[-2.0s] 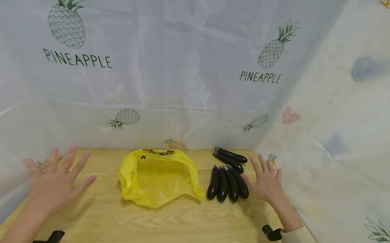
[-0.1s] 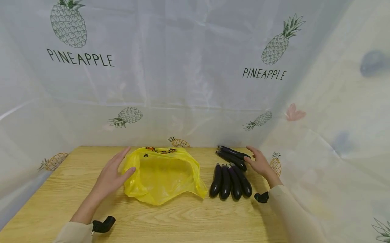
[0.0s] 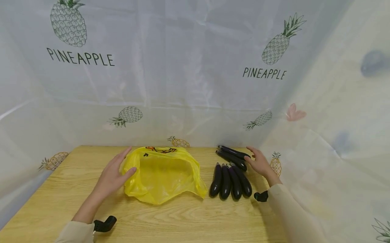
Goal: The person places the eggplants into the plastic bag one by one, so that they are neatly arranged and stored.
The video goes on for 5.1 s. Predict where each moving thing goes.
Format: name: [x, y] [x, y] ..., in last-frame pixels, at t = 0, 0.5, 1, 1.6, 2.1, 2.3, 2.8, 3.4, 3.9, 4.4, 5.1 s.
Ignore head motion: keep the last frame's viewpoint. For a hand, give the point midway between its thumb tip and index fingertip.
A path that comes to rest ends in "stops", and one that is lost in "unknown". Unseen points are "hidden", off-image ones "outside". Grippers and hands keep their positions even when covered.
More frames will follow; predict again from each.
dark purple eggplant: [235, 153] [235, 153] [236, 152] [235, 152] [235, 152] [236, 152] [240, 153] [233, 150] [220, 153] [210, 159] [198, 165]
right hand: [248, 153] [246, 155] [245, 156] [245, 157] [245, 158] [245, 158] [249, 158] [243, 156] [231, 161] [221, 167] [207, 173]

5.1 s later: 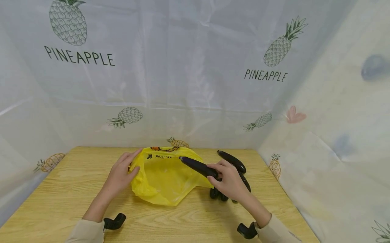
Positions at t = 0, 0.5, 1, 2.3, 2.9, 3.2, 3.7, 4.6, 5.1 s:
dark purple eggplant: [200, 167] [194, 166] [189, 165] [185, 167] stops
right hand: [208, 175] [200, 173] [193, 169] [190, 172] [191, 172] [190, 171] [191, 170] [202, 164] [227, 156]

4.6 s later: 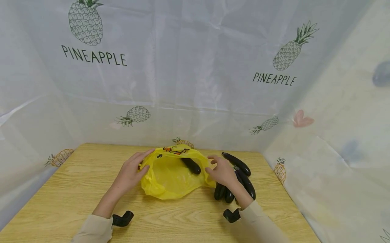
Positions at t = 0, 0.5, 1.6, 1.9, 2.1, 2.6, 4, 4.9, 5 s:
dark purple eggplant: [238, 163] [238, 163] [238, 163] [236, 162] [236, 162] [236, 162] [233, 157] [211, 164] [209, 164]
right hand: [207, 165] [232, 158] [247, 165] [247, 167] [247, 167] [246, 168] [243, 164] [223, 172] [221, 173]

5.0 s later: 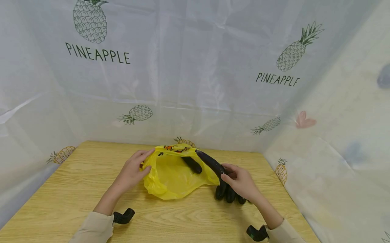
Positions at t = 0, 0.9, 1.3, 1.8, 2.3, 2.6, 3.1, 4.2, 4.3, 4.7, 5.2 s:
dark purple eggplant: [211, 164] [201, 168] [199, 167] [195, 166] [191, 165] [190, 165] [189, 165] stops
right hand: [223, 173] [210, 175] [205, 173] [201, 171] [197, 172] [194, 172] stops

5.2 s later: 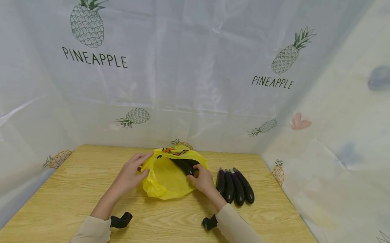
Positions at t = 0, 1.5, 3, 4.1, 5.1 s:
dark purple eggplant: [246, 186] [246, 186] [245, 184] [245, 182] [234, 175]
right hand: [191, 174] [238, 177] [250, 193] [252, 192] [242, 185]

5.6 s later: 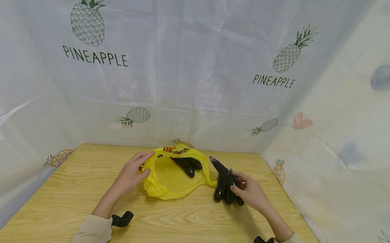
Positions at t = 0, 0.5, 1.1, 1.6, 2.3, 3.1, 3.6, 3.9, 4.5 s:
dark purple eggplant: [225, 173] [216, 175] [206, 175] [198, 173] [188, 170] [183, 171] [181, 172] [180, 170] [178, 170]
right hand: [233, 184] [225, 184] [213, 183] [204, 180] [194, 178] [189, 179] [186, 180] stops

